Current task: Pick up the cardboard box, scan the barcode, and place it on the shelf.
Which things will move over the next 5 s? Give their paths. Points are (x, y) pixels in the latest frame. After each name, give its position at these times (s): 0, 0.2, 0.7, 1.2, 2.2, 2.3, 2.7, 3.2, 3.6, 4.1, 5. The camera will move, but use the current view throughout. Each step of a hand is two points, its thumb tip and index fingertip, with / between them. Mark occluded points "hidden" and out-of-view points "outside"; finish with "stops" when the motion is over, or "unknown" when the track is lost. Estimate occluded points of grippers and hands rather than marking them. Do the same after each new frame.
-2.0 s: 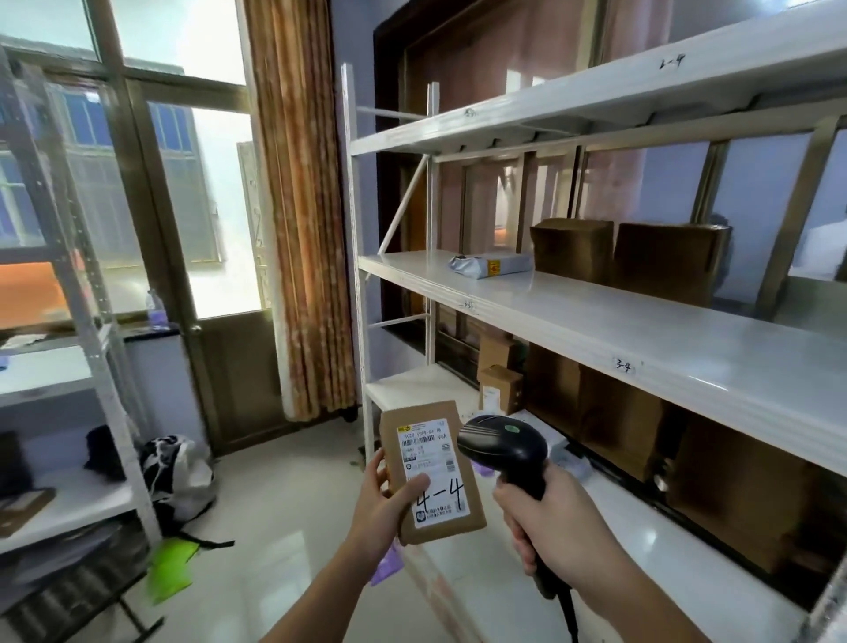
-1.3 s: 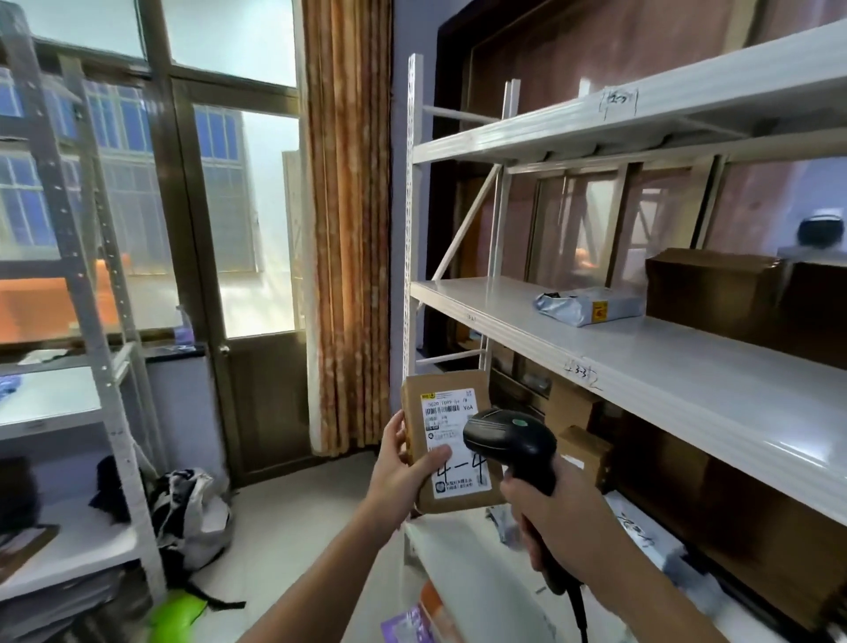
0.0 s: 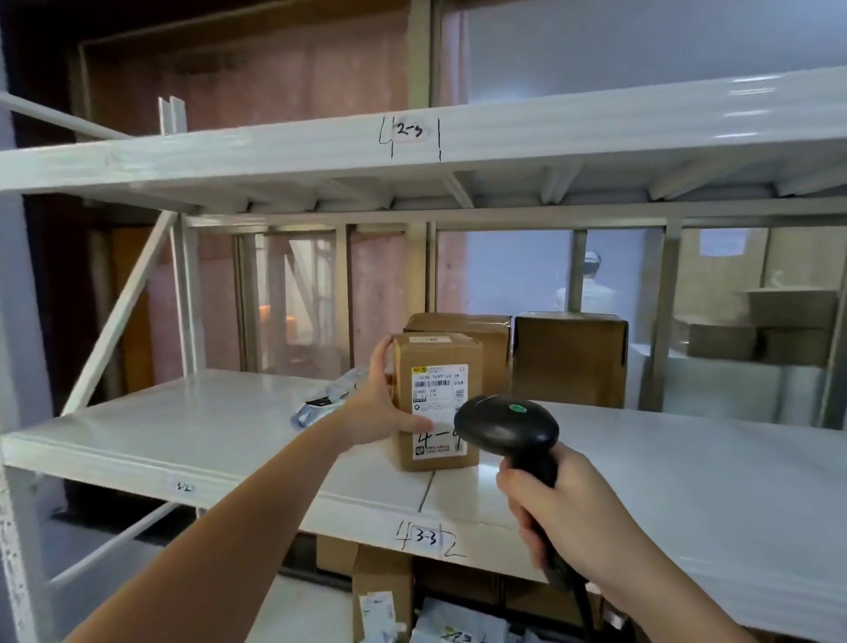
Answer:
black handheld barcode scanner: (519, 444) (486, 433) (445, 422) (445, 395) (442, 407) (441, 411) (451, 449) outside hidden hidden hidden
small cardboard box marked 4-4: (438, 402) (435, 390) (429, 376) (434, 373) (436, 373) (431, 371) (430, 369) (430, 369) hidden hidden hidden
left hand: (427, 434)/(389, 340) (427, 419)/(393, 329) (417, 402)/(404, 322) (419, 396)/(422, 340) (418, 399)/(412, 347) (417, 402)/(399, 335) (408, 401)/(387, 394) (714, 528)/(642, 474) unknown
right hand: (502, 476)/(504, 487) (468, 456)/(472, 466) (430, 442)/(429, 448) (429, 413)/(428, 413) (428, 426)/(428, 428) (427, 432)/(426, 434) (433, 473)/(430, 477) outside unknown

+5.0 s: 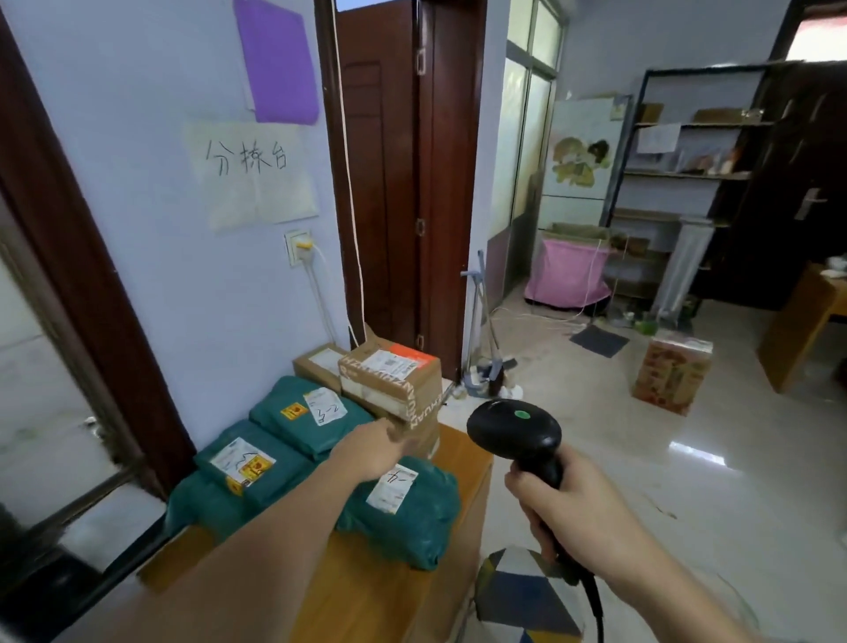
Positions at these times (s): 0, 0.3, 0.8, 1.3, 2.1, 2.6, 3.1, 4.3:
black handheld barcode scanner: (525, 447) (490, 371) (468, 339) (463, 338) (452, 345) (410, 351) (389, 359) (375, 365)
cardboard box with orange patch marked 3-4: (390, 378) (390, 378) (396, 371) (392, 375) (327, 395) (322, 398) (321, 395) (297, 435)
left hand: (425, 435)/(400, 438) (403, 385)/(380, 402) (411, 375)/(392, 403) (398, 378)/(384, 405) (295, 383)/(302, 400) (270, 402)/(251, 444) (323, 405)/(302, 448) (299, 433)/(283, 455)
right hand: (512, 480)/(512, 477) (484, 394)/(484, 391) (465, 354)/(464, 352) (460, 354)/(465, 357) (449, 364)/(450, 363) (409, 368)/(413, 371) (387, 378)/(400, 384) (374, 383)/(382, 387)

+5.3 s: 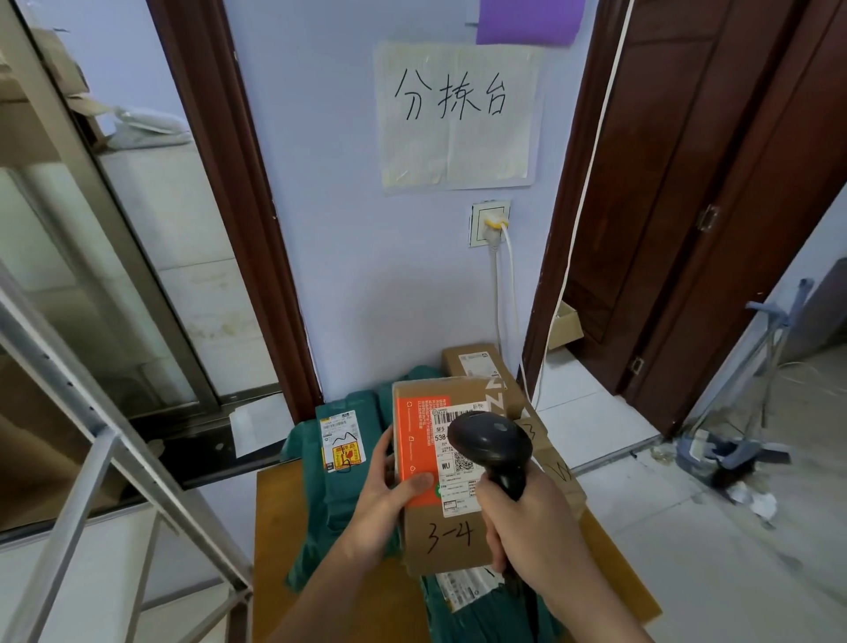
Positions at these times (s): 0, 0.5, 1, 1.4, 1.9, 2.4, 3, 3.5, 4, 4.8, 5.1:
black handheld barcode scanner: (498, 455) (537, 435) (412, 614) outside hidden hidden hidden hidden hidden hidden hidden
cardboard box with orange patch marked 3-4: (450, 473) (445, 481) outside outside hidden hidden hidden hidden hidden hidden hidden
left hand: (441, 482)/(400, 429) (422, 486)/(387, 439) outside/(237, 619) outside unknown
right hand: (477, 488)/(483, 505) (512, 457)/(516, 459) outside outside unknown

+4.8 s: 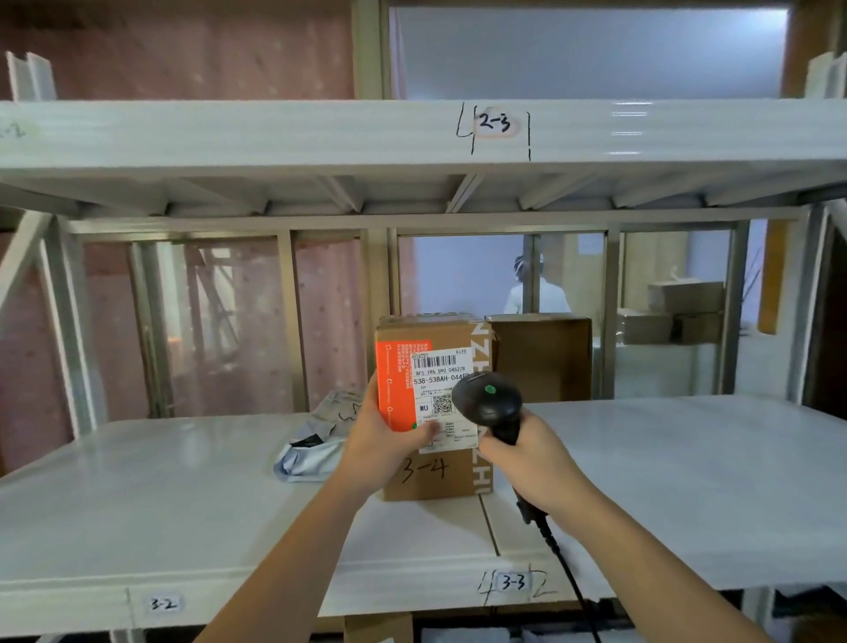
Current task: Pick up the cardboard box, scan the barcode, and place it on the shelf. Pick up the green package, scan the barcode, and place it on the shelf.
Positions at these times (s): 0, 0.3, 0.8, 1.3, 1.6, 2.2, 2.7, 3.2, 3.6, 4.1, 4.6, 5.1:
black handheld barcode scanner: (495, 414) (487, 411) (509, 423) (605, 480) outside hidden outside outside outside outside outside outside
left hand: (436, 434)/(399, 384) (438, 422)/(397, 373) (423, 402)/(367, 363) (397, 445)/(384, 440) (615, 503)/(602, 493) outside outside outside outside outside outside outside
right hand: (479, 439)/(482, 435) (475, 437)/(479, 443) (496, 450)/(500, 459) (577, 501)/(582, 518) (841, 604)/(827, 598) unknown

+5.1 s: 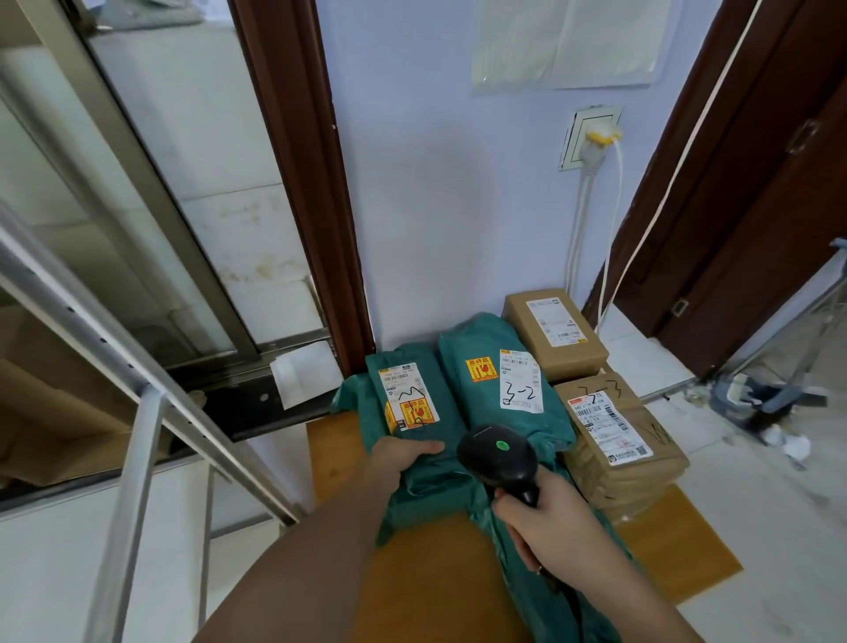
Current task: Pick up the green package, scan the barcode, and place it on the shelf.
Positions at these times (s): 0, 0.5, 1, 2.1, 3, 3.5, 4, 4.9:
black handheld barcode scanner: (506, 467) (471, 431) (456, 422) (445, 434) (434, 464) outside hidden hidden
green package with white and yellow label: (420, 416) (413, 392) (436, 387) (430, 401) (404, 423) (387, 539) outside hidden
left hand: (453, 450)/(421, 460) (437, 476)/(404, 438) (452, 489)/(423, 436) (446, 496)/(415, 447) (425, 516)/(397, 471) outside/(375, 604) outside unknown
right hand: (499, 500)/(513, 517) (453, 464)/(472, 484) (430, 456)/(444, 478) (425, 467)/(433, 482) (419, 503)/(427, 519) outside unknown

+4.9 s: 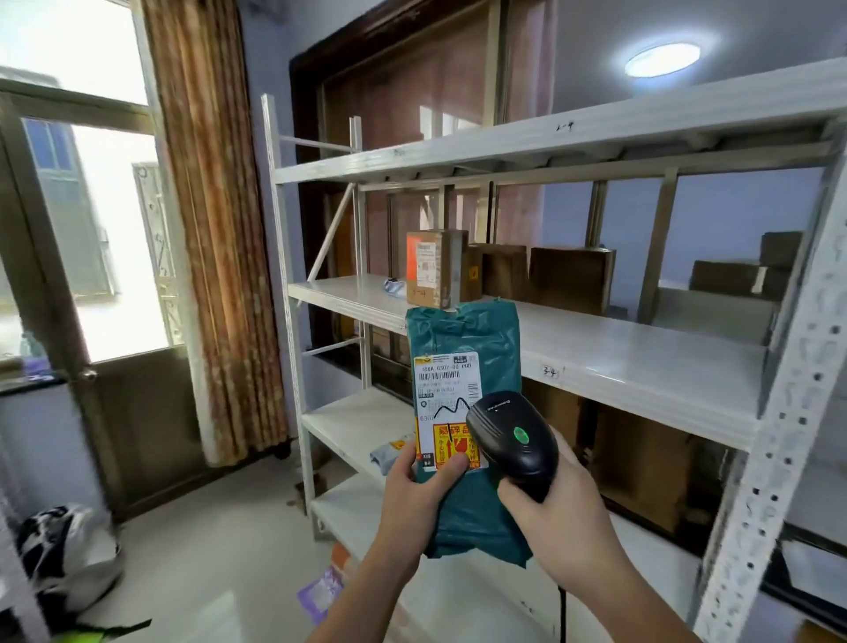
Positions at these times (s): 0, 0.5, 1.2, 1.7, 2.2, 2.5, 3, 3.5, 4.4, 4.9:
black handheld barcode scanner: (517, 447) (460, 361) (420, 316) (444, 284) (463, 281) (461, 283) (461, 286) (463, 288) (535, 377) (678, 542)
green package with white and yellow label: (467, 424) (427, 343) (398, 300) (415, 267) (431, 255) (438, 266) (433, 282) (438, 280) (445, 282) hidden
left hand: (466, 461)/(454, 444) (434, 369)/(422, 362) (409, 331)/(409, 323) (431, 289)/(432, 285) (453, 266)/(445, 272) (463, 289)/(453, 284) (464, 298)/(467, 287) (471, 302)/(475, 297) (574, 408)/(600, 395) (783, 632)/outside
right hand: (498, 484)/(508, 412) (448, 389)/(456, 334) (410, 335)/(418, 297) (434, 301)/(440, 272) (451, 294)/(457, 282) (452, 294)/(452, 290) (451, 291)/(452, 290) (452, 297)/(454, 296) (517, 385)/(516, 393) (647, 550)/(637, 548)

